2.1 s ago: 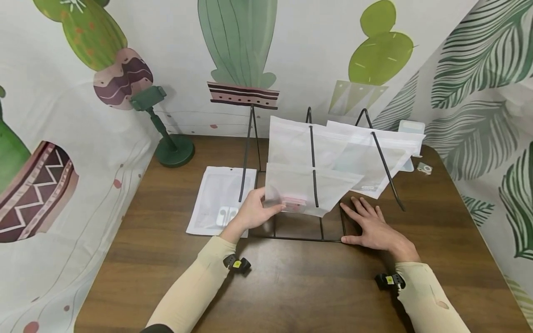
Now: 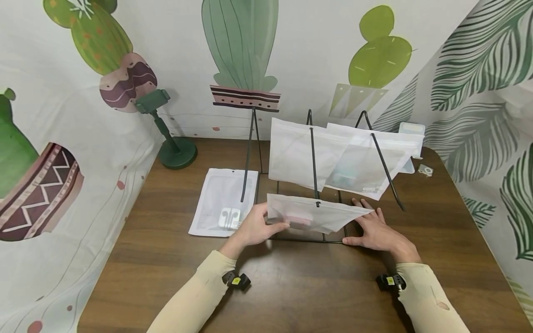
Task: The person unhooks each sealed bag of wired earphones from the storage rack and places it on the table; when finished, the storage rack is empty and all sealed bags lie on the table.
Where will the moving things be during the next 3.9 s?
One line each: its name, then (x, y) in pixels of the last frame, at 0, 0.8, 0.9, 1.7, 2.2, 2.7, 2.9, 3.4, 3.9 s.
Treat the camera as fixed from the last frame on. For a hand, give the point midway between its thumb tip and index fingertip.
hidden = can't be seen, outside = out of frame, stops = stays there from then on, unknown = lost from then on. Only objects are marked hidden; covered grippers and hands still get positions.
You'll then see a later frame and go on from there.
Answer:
sealed white bag of pink earphones: (312, 214) (312, 221) (312, 220) (309, 228) (294, 230) (281, 227) (273, 224) (251, 214) (240, 209)
left hand: (289, 221) (289, 227) (289, 228) (285, 236) (268, 239) (257, 235) (250, 232) (234, 226) (227, 223)

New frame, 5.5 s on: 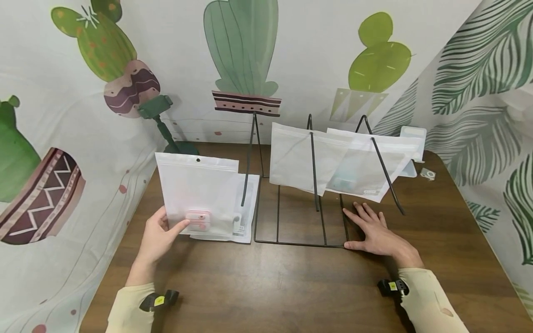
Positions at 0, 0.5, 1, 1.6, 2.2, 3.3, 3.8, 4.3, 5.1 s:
sealed white bag of pink earphones: (198, 194) (184, 190) (176, 190) (173, 192) (173, 199) (173, 204) (173, 208) stops
left hand: (185, 213) (169, 213) (160, 212) (153, 211) (152, 213) (151, 214) (149, 217) (148, 219) (146, 222)

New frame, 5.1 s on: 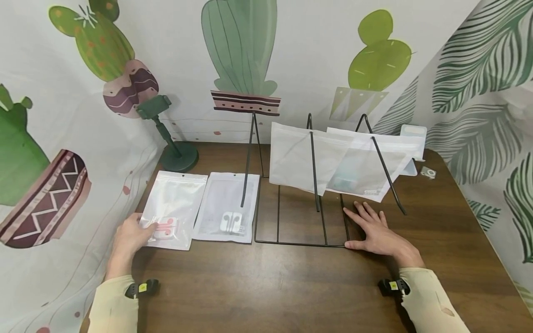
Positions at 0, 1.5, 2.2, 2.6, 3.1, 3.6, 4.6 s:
left hand: (146, 222) (181, 212) (211, 213) (224, 217) (239, 222) (247, 223) (260, 226)

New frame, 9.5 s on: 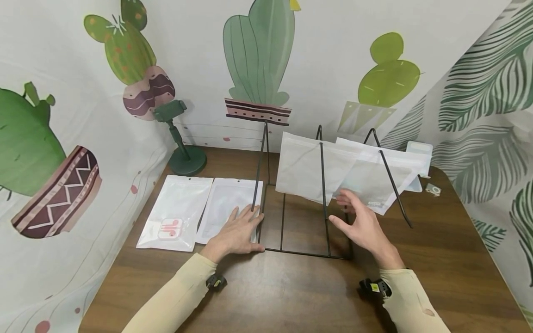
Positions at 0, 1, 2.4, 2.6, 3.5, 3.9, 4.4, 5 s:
sealed translucent white earphone bag: (315, 168) (312, 169) (312, 169) (310, 169) (316, 168) (315, 170) (315, 175) (316, 179)
right hand: (336, 204) (331, 200) (330, 189) (327, 190) (316, 192) (316, 194) (316, 198) (317, 202)

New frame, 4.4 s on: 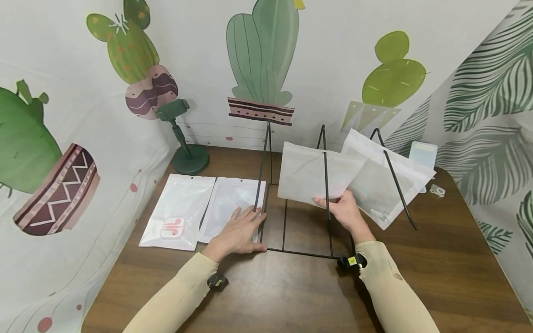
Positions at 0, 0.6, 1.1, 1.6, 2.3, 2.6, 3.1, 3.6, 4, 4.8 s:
sealed translucent white earphone bag: (318, 175) (318, 179) (319, 187) (320, 197) (320, 203) (320, 206) (319, 209) (320, 211) (319, 213) (320, 219)
right hand: (319, 198) (319, 202) (320, 206) (321, 211) (322, 215) (321, 218) (321, 221) (321, 225) stops

